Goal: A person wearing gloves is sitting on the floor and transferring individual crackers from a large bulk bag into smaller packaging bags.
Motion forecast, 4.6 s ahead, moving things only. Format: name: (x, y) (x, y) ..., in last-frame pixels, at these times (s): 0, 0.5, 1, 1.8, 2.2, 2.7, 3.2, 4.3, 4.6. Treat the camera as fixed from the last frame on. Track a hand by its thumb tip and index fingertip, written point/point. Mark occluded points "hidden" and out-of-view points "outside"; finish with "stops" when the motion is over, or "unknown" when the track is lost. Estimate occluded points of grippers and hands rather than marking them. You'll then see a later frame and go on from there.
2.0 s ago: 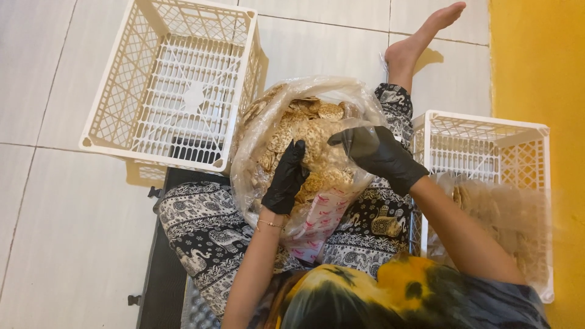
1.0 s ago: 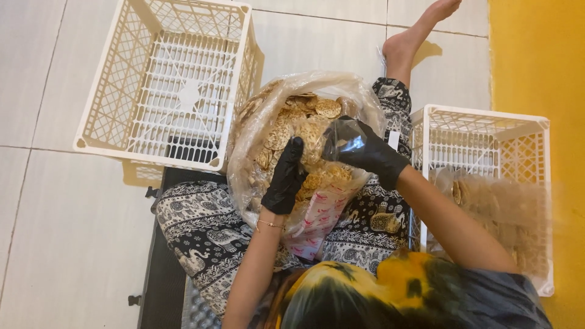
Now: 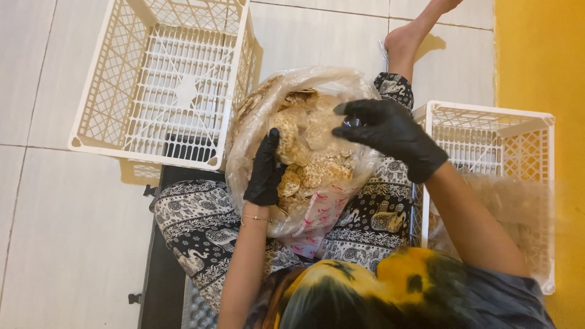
small clear bag of crackers: (297, 133) (285, 133) (280, 136) (281, 135) (296, 138) (297, 137) (297, 141) (264, 157) (247, 167)
round golden cracker: hidden hidden hidden (367, 107) (322, 141) (316, 143) hidden hidden hidden
left hand: (272, 135)/(277, 129) (259, 146)/(262, 131) (270, 167)/(256, 135) (250, 143)/(249, 127) (272, 152)/(268, 126) (270, 164)/(267, 130) (278, 146)/(265, 121) (237, 143)/(249, 143) (224, 145)/(236, 143)
right hand: (333, 134)/(336, 113) (347, 121)/(344, 113) (333, 135)/(339, 125) (391, 105)/(391, 106) (337, 141)/(339, 118) (332, 138)/(330, 117) (319, 152)/(315, 136) (288, 150)/(279, 156) (272, 152)/(251, 156)

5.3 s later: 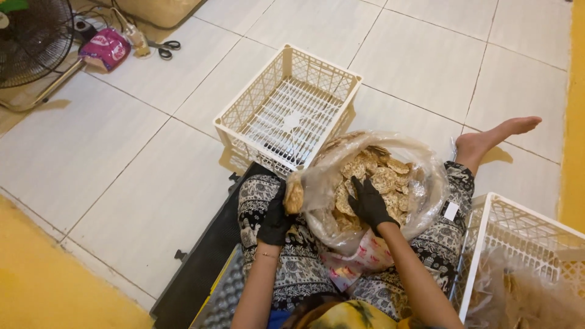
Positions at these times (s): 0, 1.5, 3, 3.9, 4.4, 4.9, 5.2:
small clear bag of crackers: (298, 192) (296, 185) (326, 204) (349, 209) (352, 210) stops
round golden cracker: hidden hidden (432, 203) (378, 210) (361, 209) hidden hidden
left hand: (285, 181)/(295, 183) (307, 205)/(293, 184) (308, 197)/(312, 186) (335, 193)/(328, 182) (334, 204)/(331, 189) (335, 211)/(326, 193) (331, 202)/(323, 186)
right hand: (347, 197)/(352, 178) (344, 206)/(346, 201) (448, 212)/(448, 217) (391, 215)/(393, 201) (383, 213)/(380, 212) (377, 211)/(372, 208) (384, 208)/(383, 202)

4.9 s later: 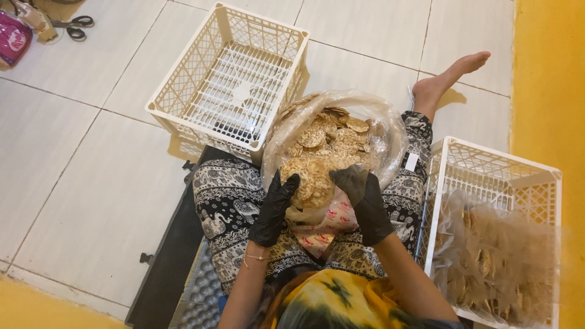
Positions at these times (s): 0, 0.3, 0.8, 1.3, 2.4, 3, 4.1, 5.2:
small clear bag of crackers: (313, 181) (316, 179) (305, 174) (295, 173) (291, 180) (272, 174) (273, 170) (267, 170)
left hand: (295, 185)/(285, 167) (290, 176)/(282, 160) (283, 175)/(282, 159) (269, 179)/(262, 161) (269, 177)/(267, 159) (284, 197)/(254, 164) (278, 193)/(261, 170) (284, 188)/(253, 165)
right hand: (335, 177)/(331, 175) (342, 173)/(341, 167) (366, 158)/(363, 150) (348, 166)/(348, 160) (325, 166)/(324, 169) (339, 154)/(333, 156) (347, 170)/(351, 154) (293, 160)/(293, 145)

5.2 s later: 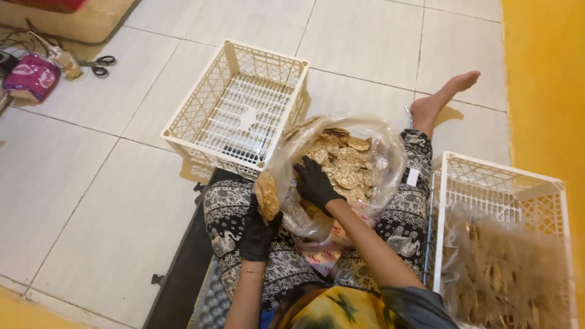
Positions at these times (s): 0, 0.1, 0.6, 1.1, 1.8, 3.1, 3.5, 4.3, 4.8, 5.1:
round golden cracker: hidden hidden hidden (311, 171) (341, 155) hidden hidden hidden hidden hidden
left hand: (286, 209)/(257, 188) (287, 211)/(257, 189) (274, 207)/(256, 188) (277, 214)/(259, 192) (277, 217)/(271, 203) (261, 201)/(263, 195) (261, 202)/(263, 196) (259, 206)/(259, 200) (265, 202)/(259, 190) (269, 204)/(263, 193)
right hand: (295, 182)/(294, 167) (290, 181)/(290, 166) (303, 170)/(307, 166) (319, 165)/(321, 164) (351, 156)/(353, 142) (314, 163)/(321, 156) (312, 162)/(320, 156) (307, 175)/(309, 172) (341, 150)/(348, 150) (344, 151)/(352, 151)

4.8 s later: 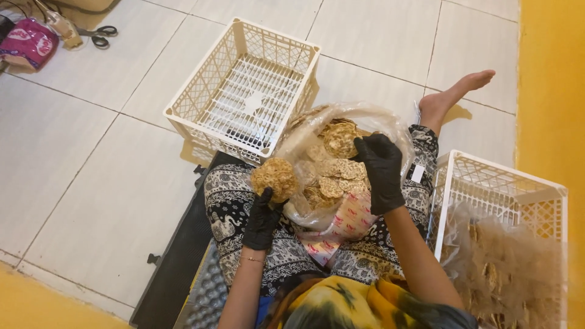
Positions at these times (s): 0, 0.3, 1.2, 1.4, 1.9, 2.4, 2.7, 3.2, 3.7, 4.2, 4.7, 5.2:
small clear bag of crackers: (278, 179) (282, 180) (286, 183) (285, 184) (289, 184) (287, 184) (286, 185) (292, 186) (305, 187) (321, 193) stops
round golden cracker: (341, 140) (349, 143) (336, 163) (323, 173) (333, 165) (367, 153) (364, 154) hidden hidden hidden hidden hidden
left hand: (272, 187)/(266, 175) (275, 190)/(270, 178) (276, 193)/(272, 182) (277, 190)/(274, 181) (280, 189)/(277, 179) (278, 191)/(275, 182) (278, 192)/(273, 182) (281, 191)/(274, 180) (293, 192)/(283, 176) (320, 167)/(307, 150) (320, 155)/(310, 151) (315, 158)/(314, 145)
right hand: (356, 140)/(363, 140) (360, 141)/(368, 142) (341, 162)/(349, 161) (333, 170)/(336, 166) (338, 159)/(343, 156) (381, 145)/(387, 146) (380, 151)/(385, 147) (338, 173)/(342, 169) (332, 176)/(341, 174) (325, 182)/(333, 181) (324, 186)/(330, 185) (326, 184)/(334, 182)

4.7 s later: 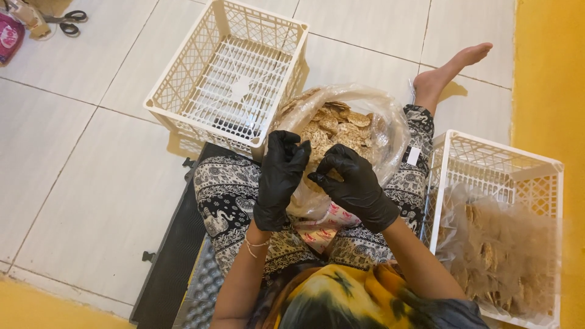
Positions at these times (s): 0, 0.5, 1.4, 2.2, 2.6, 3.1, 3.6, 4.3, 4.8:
small clear bag of crackers: (309, 185) (307, 185) (314, 189) (318, 188) (318, 188) (321, 187) (322, 186) (318, 191) (315, 195)
left hand: (308, 143)/(297, 139) (302, 147)/(301, 133) (316, 152)/(318, 137) (316, 154)/(316, 133) (319, 148)/(311, 133) (324, 148)/(320, 133) (326, 147)/(325, 131) stops
right hand: (313, 175)/(320, 174) (316, 173)/(324, 171) (343, 160)/(359, 144) (342, 155)/(357, 145) (340, 157)/(359, 144) (337, 160)/(350, 156) (339, 159)/(348, 166) (326, 178)/(330, 175) (321, 189)/(324, 173)

